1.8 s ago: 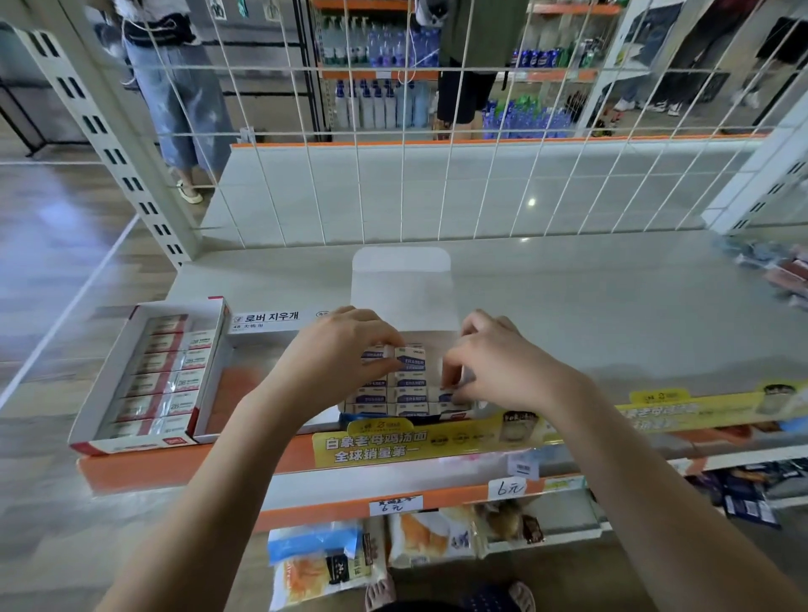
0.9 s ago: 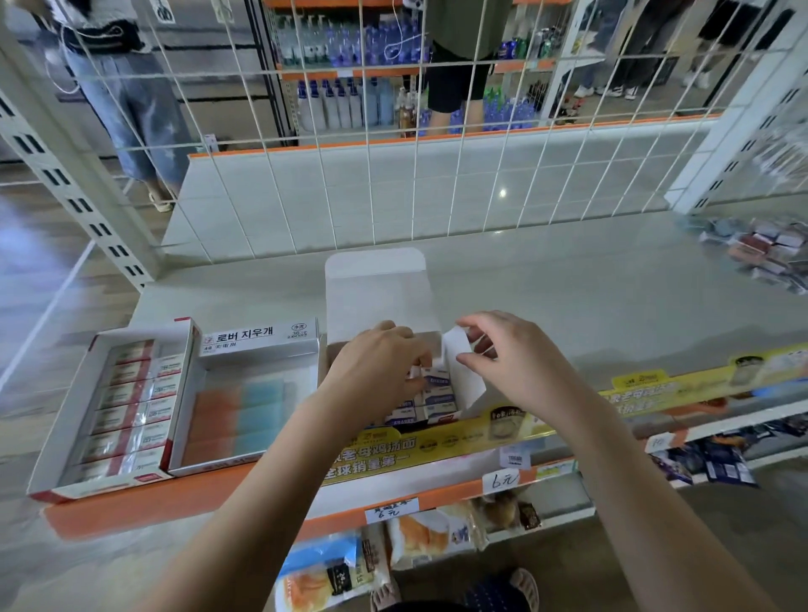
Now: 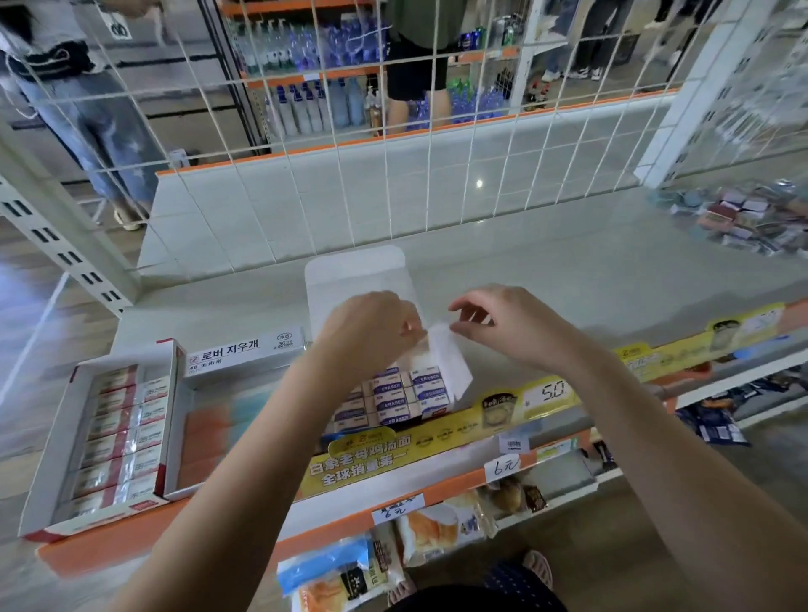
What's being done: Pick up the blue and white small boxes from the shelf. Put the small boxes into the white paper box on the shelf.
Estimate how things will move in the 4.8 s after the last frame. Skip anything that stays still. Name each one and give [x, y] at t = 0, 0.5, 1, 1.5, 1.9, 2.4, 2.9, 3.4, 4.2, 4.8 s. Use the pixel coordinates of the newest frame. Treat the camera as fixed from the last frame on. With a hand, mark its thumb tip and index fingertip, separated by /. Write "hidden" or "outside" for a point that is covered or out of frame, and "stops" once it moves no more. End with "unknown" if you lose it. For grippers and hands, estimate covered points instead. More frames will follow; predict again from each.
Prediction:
blue and white small box: hidden hidden hidden hidden hidden [786, 232] [786, 229] [800, 237] [800, 244] [790, 251]
left hand: [426, 325]/[421, 325] [619, 260]/[614, 231] [806, 247]/[789, 235] [789, 229]/[769, 224] [789, 234]/[772, 224] [791, 236]/[784, 231] [795, 235]/[789, 212] outside/[794, 238] outside/[796, 232] [792, 264]/[787, 235]
right hand: [449, 322]/[445, 303] [616, 272]/[610, 242] outside [801, 243]/outside outside outside outside outside outside [804, 269]/outside

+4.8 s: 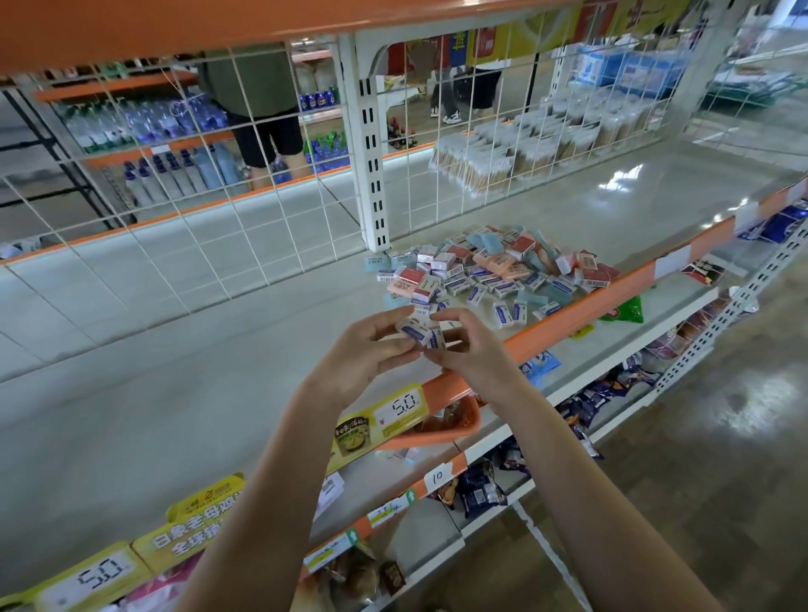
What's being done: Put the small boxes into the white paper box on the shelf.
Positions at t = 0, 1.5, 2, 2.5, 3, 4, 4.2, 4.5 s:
blue and white small box: [414, 328] outside outside outside outside outside outside hidden
blue and white small box: [434, 338] outside outside outside stops
left hand: [411, 344]/[415, 309] outside outside outside outside outside outside outside
right hand: [422, 347]/[427, 316] outside outside outside outside outside stops

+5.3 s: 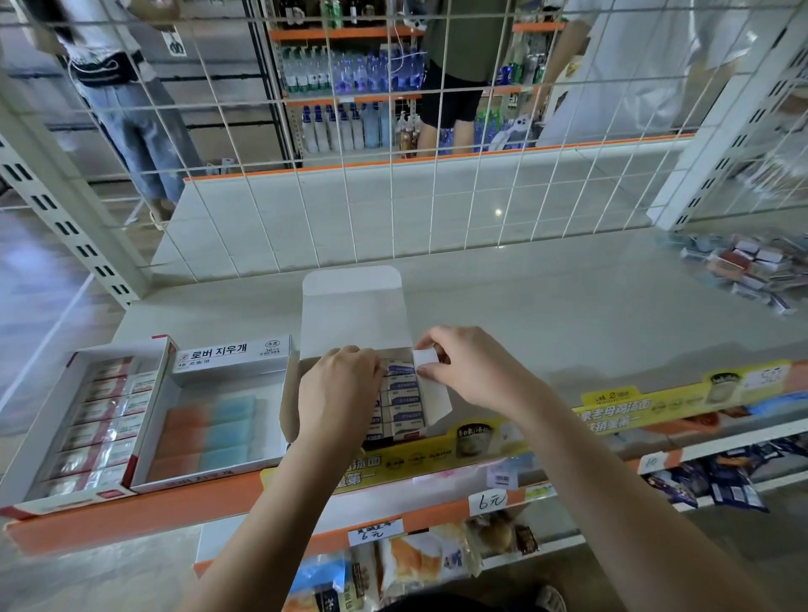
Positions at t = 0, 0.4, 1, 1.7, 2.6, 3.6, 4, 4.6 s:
left hand: [378, 349]/[375, 357] [381, 351]/[382, 359] [383, 357]/[376, 348] [386, 355]/[377, 346] [387, 357]/[390, 345] [394, 355]/[394, 342] [396, 383]/[396, 375] [402, 358]/[410, 348]

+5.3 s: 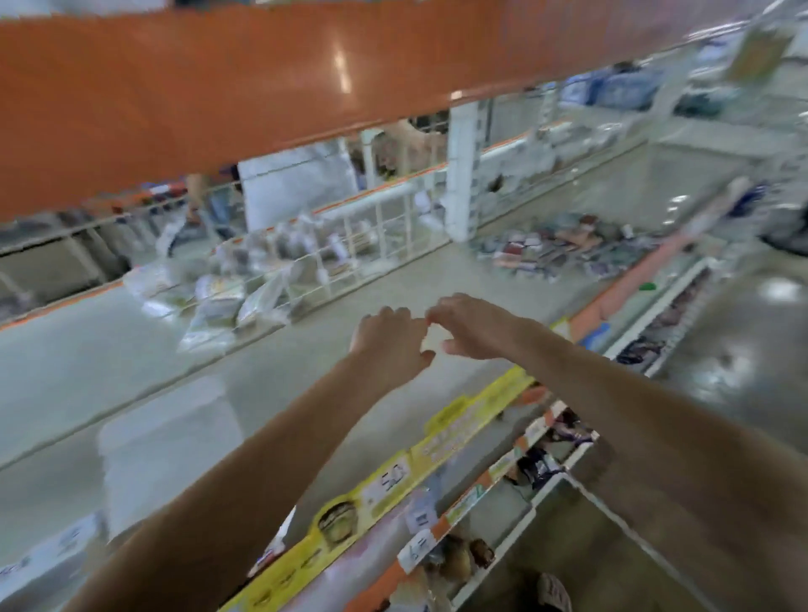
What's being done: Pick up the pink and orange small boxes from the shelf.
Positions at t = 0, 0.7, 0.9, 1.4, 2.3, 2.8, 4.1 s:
pink-orange small box: hidden hidden hidden hidden [560, 231] [482, 277] outside
pink-orange small box: hidden hidden hidden hidden hidden [532, 253] outside
left hand: [434, 347]/[425, 320] [581, 241]/[570, 234] [563, 233]/[556, 228] [567, 240]/[556, 227] [567, 240]/[562, 225] [476, 275]/[485, 270] outside
right hand: [439, 337]/[424, 316] [619, 246]/[604, 237] [579, 238]/[580, 224] [582, 234]/[577, 225] [603, 230]/[595, 222] [519, 256]/[515, 250] outside

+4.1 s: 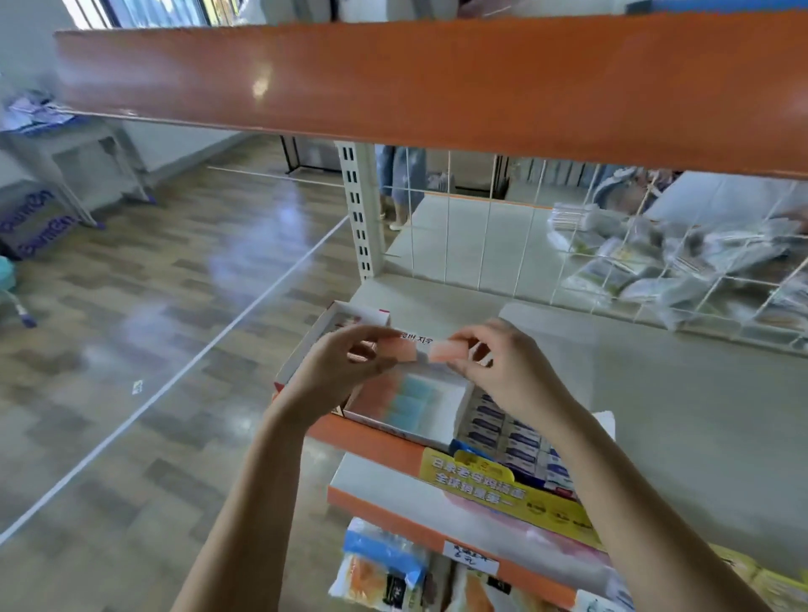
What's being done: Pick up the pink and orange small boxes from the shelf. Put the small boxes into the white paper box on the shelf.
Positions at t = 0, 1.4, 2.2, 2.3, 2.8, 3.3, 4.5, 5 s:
pink-orange small box: [396, 348] [337, 326] [358, 338] [365, 348] [370, 390] [364, 402] hidden hidden
pink-orange small box: [448, 351] [395, 364] [392, 363] stops
left hand: [395, 360]/[403, 331] [341, 335]/[349, 313] [361, 345]/[378, 324] [371, 355]/[386, 335] [383, 400]/[398, 379] [379, 387]/[385, 392] outside outside
right hand: [448, 357]/[448, 333] [400, 364]/[411, 349] [401, 359]/[408, 343] [420, 356]/[427, 338] [454, 384]/[465, 360] [466, 385]/[467, 362] outside outside

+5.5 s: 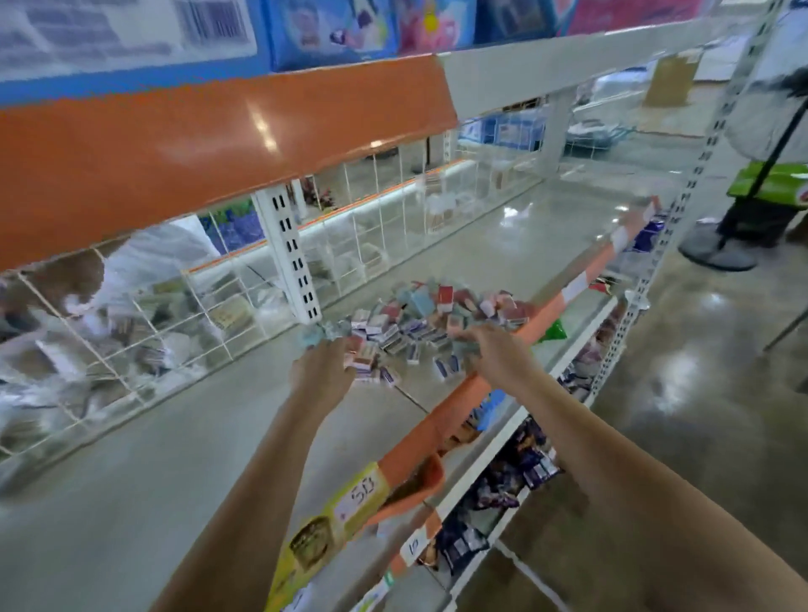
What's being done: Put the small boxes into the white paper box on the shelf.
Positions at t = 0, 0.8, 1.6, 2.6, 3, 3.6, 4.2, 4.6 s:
red and white small box: hidden [368, 353] outside hidden hidden outside outside hidden
light blue small box: [465, 347] [433, 333] [178, 563] outside outside outside outside outside
left hand: [350, 363]/[352, 342] [377, 364]/[363, 341] outside/[107, 601] unknown
right hand: [471, 351]/[466, 337] [441, 328]/[430, 327] [200, 569]/[154, 561] unknown

